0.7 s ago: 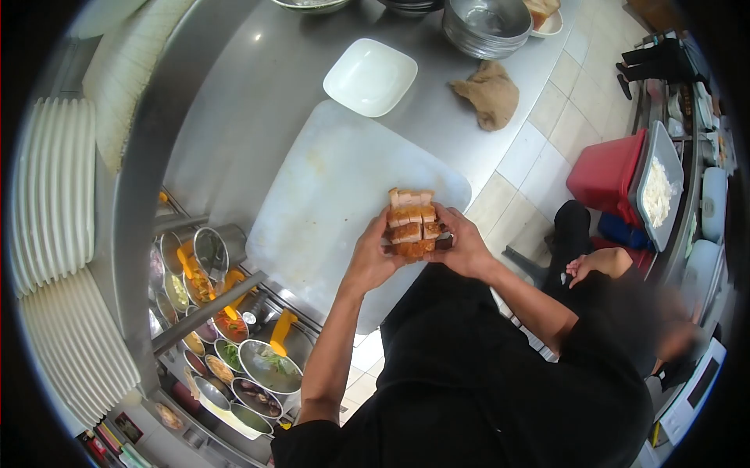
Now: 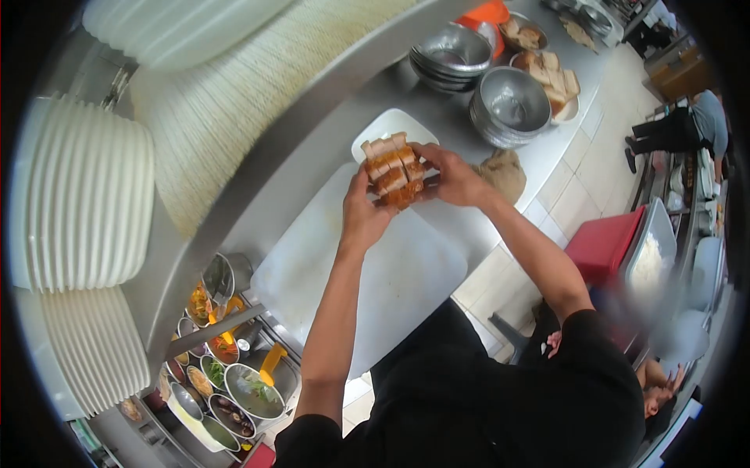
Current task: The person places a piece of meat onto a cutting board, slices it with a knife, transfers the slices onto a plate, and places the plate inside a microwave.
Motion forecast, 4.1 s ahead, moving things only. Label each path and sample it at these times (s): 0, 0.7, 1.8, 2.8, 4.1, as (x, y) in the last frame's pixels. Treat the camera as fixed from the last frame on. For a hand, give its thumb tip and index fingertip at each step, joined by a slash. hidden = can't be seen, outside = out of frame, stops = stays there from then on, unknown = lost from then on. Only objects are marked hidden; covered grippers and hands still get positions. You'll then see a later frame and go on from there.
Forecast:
sliced roast pork belly: (394, 171) (390, 146) (391, 147) (394, 151) (606, 425)
white square plate: (395, 143) (395, 143) (395, 143) (394, 149) (605, 427)
left hand: (399, 200)/(375, 157) (391, 161)/(372, 139) (394, 170)/(370, 162) (391, 168)/(395, 170) (607, 416)/(599, 418)
right hand: (421, 196)/(406, 146) (416, 161)/(393, 128) (420, 155)/(407, 114) (479, 415)/(465, 411) (624, 439)/(623, 439)

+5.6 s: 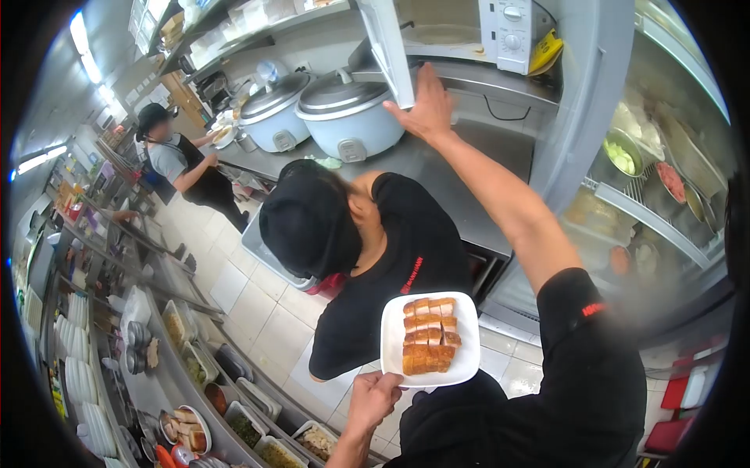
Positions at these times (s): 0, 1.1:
sliced roast pork belly: (430, 336) (451, 51)
white square plate: (430, 339) (451, 54)
left hand: (398, 372)/(403, 384) (440, 66)/(446, 73)
right hand: (386, 105)/(420, 61) (636, 182)/(656, 168)

